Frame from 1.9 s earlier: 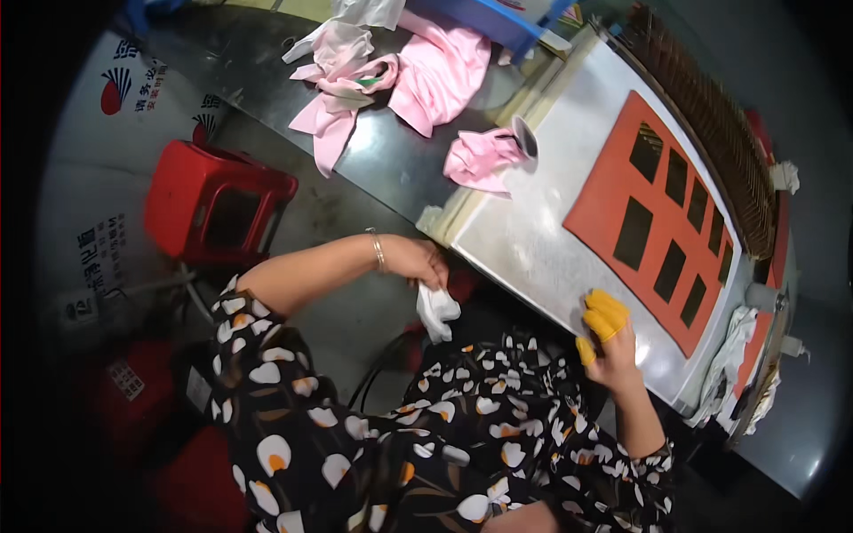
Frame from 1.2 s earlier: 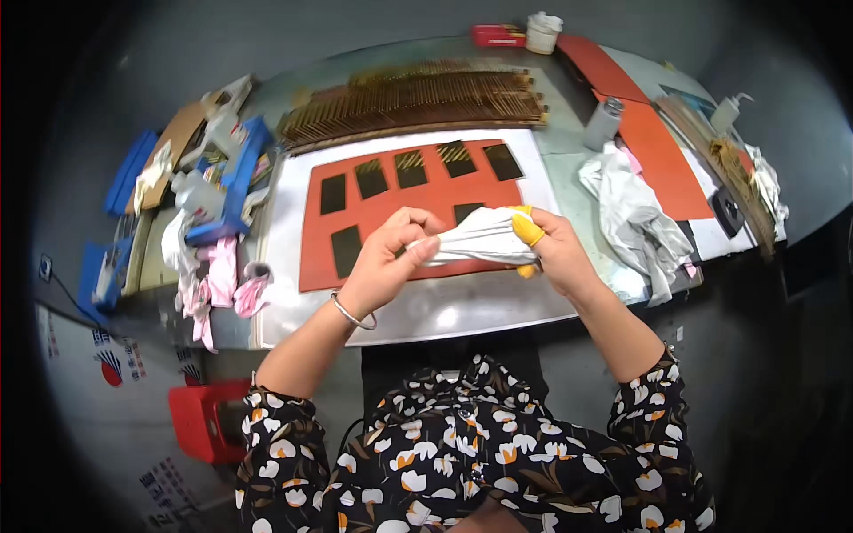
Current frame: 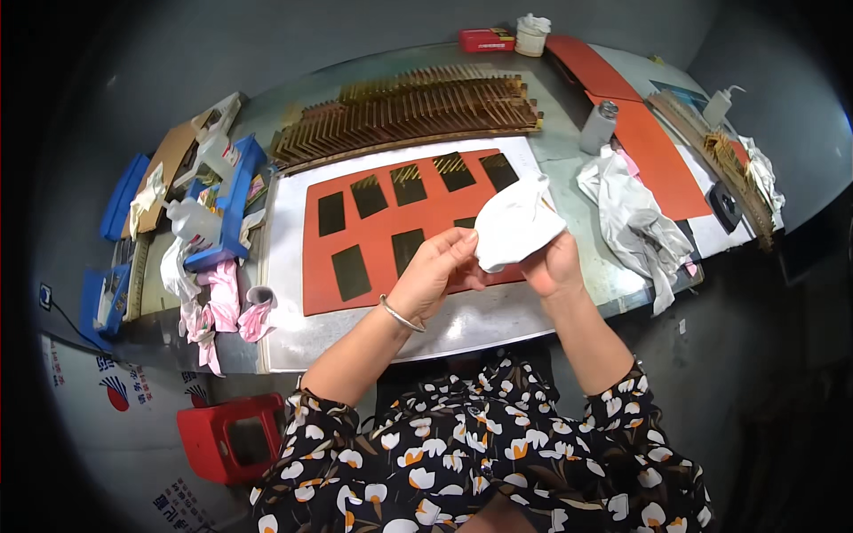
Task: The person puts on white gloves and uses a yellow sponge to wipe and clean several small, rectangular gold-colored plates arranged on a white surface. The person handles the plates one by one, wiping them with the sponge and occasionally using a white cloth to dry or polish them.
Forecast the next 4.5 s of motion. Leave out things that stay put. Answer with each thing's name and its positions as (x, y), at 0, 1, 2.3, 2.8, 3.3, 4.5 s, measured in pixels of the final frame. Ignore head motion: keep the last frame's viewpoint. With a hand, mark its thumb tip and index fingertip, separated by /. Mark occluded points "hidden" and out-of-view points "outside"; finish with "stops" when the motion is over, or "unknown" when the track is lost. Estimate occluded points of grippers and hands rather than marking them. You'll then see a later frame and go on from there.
white glove: (514, 227) (491, 260) (489, 297) (489, 300) (482, 290) (457, 289)
left hand: (482, 241)/(491, 240) (478, 267)/(474, 276) (478, 288)/(480, 285) (470, 278)/(475, 290) (487, 308)/(481, 286) (469, 316)/(472, 282)
right hand: (539, 209)/(518, 192) (497, 263)/(497, 261) (497, 288)/(494, 286) (504, 290)/(508, 274) (511, 264)/(509, 259) (477, 308)/(475, 283)

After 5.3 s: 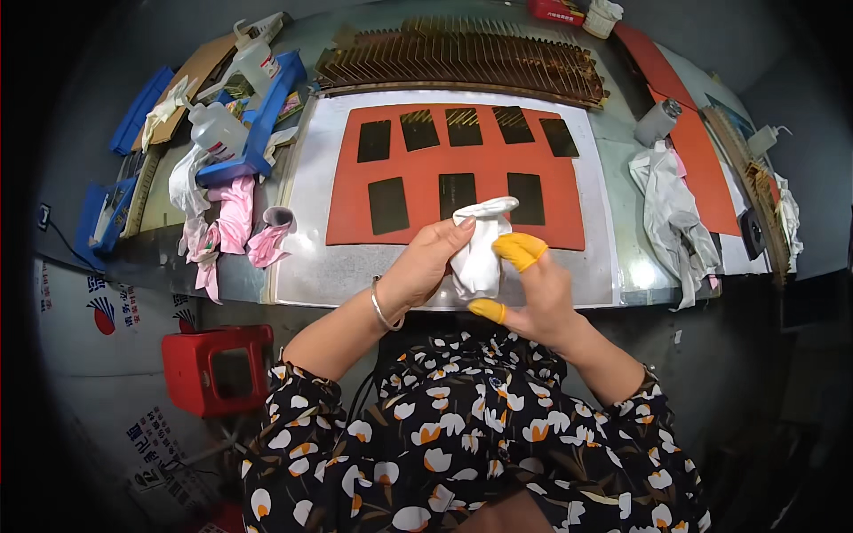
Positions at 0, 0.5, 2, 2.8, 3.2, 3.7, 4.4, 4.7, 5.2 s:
white glove: (480, 248) (494, 207) (375, 143) (403, 199) (458, 175) (487, 179) (491, 188) (495, 188) (487, 202)
left hand: (465, 217)/(491, 230) (480, 244)/(481, 230) (342, 126)/(387, 103) (455, 206)/(457, 154) (378, 174)/(400, 159) (472, 195)/(464, 188) (461, 194)/(471, 200) (479, 199)/(481, 201) (458, 198)/(466, 201)
right hand: (487, 287)/(503, 254) (503, 217)/(499, 211) (382, 229)/(378, 212) (453, 187)/(460, 173) (507, 151)/(503, 150) (483, 193)/(482, 184) (499, 196)/(494, 184) (494, 209)/(493, 195) (490, 215)/(489, 196)

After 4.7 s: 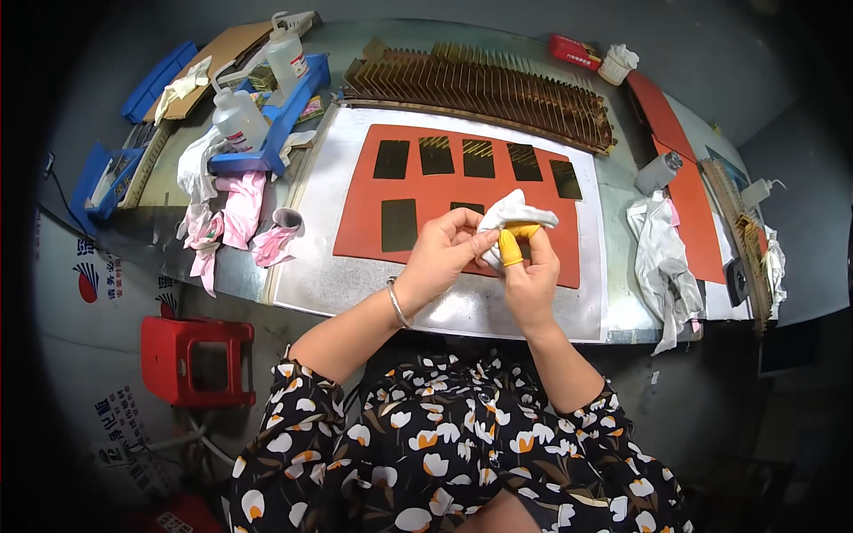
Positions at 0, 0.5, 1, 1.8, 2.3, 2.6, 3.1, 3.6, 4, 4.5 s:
white glove: (508, 221) (499, 234) (508, 219) (493, 236) (496, 275) (500, 281) (499, 239) (516, 247) (515, 216) (483, 204)
left hand: (493, 230)/(493, 232) (474, 227)/(481, 230) (497, 235)/(494, 240) (478, 230)/(484, 241) (492, 263)/(488, 240) (472, 292)/(455, 292) (492, 245)/(503, 239) (467, 228)/(466, 208) (498, 249)/(504, 234) (481, 257)/(476, 245)
right hand: (504, 241)/(504, 228) (499, 246)/(501, 228) (517, 244)/(524, 238) (500, 248)/(508, 238) (514, 264)/(515, 261) (557, 267)/(559, 265) (498, 274)/(510, 258) (533, 230)/(526, 228) (512, 225)/(508, 216) (482, 225)/(477, 226)

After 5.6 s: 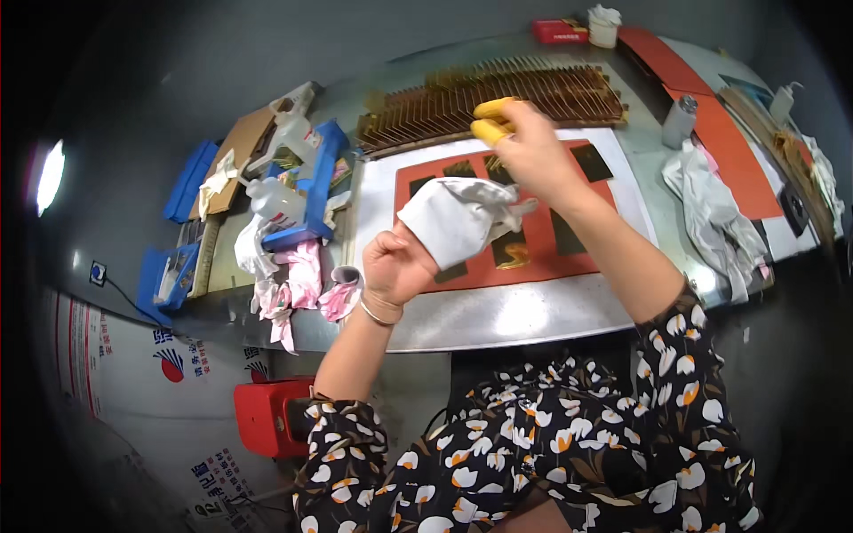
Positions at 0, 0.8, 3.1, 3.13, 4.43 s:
white glove: (456, 217) (455, 193) (461, 172) (466, 164) (493, 174)
left hand: (399, 243)/(439, 192) (462, 182)/(486, 186) (483, 169)/(491, 144) (482, 161)/(497, 136) (447, 107)/(508, 84)
right hand: (480, 129)/(481, 118) (441, 236)/(442, 231) (488, 239)/(494, 211) (467, 261)/(475, 230) (479, 211)/(448, 205)

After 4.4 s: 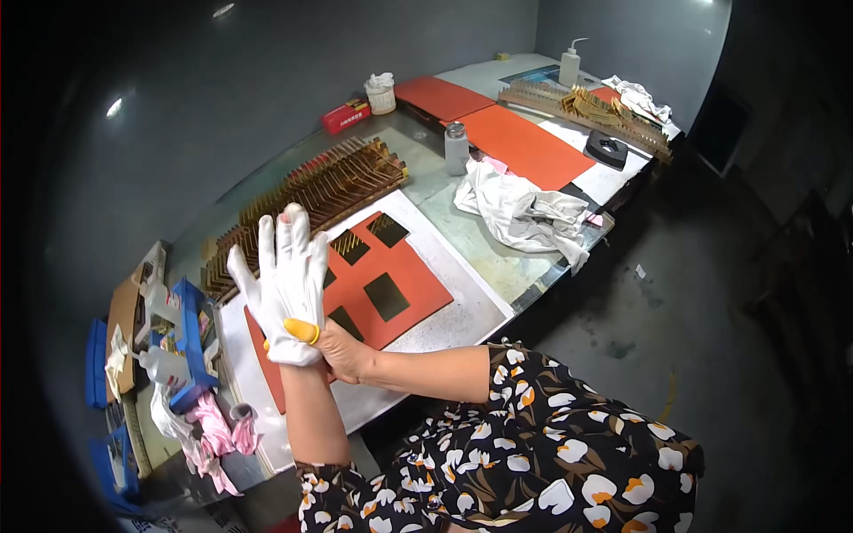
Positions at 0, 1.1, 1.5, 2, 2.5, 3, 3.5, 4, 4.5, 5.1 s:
white glove: (287, 290) (271, 313) (295, 337) (293, 333) hidden hidden hidden hidden hidden hidden
rectangular gold plate: (273, 320) (273, 320) (273, 320) (273, 320) (273, 320) (273, 320) (276, 309) (278, 310) (278, 365) (303, 389)
red rubber mat: (344, 289) (344, 289) (344, 289) (344, 289) (344, 289) (315, 290) stops
left hand: (232, 257)/(273, 214) (220, 292)/(267, 242) (223, 327)/(280, 255) (228, 320)/(257, 268) (308, 424)/(257, 387) (279, 370)/(258, 354) (285, 328)/(260, 283) (280, 318)/(271, 282) (297, 373)/(261, 339) (315, 406)/(282, 357)
right hand: (287, 324)/(272, 327) (303, 346)/(306, 351) (340, 337)/(341, 346) (302, 382)/(289, 370) (445, 305)/(439, 262) (445, 298)/(428, 252) (440, 297)/(429, 256) (436, 293)/(428, 257) stops

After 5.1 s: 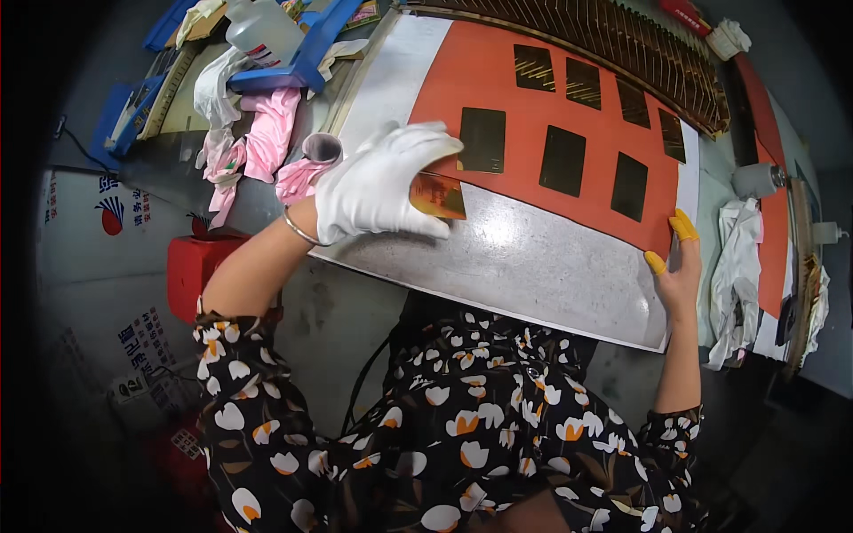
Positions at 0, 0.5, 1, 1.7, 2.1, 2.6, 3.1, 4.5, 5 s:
rectangular gold plate: (439, 195) (424, 210) stops
rectangular gold plate: (482, 140) (482, 140) (493, 153) (507, 253) stops
rectangular gold plate: (534, 68) (534, 68) (534, 68) (534, 68) (534, 68) (543, 72) (549, 91) (556, 270) (556, 270)
rectangular gold plate: (562, 160) (562, 160) (562, 160) (562, 160) (562, 160) (562, 160) (562, 160) (574, 190) (627, 305)
left hand: (436, 230)/(455, 139) (436, 199)/(426, 105) (483, 180)/(485, 115) (488, 302)/(513, 214) (513, 89)/(512, 40) (539, 93)/(523, 46) (551, 86)/(529, 83) (553, 208)/(576, 162) (594, 319)/(633, 278)

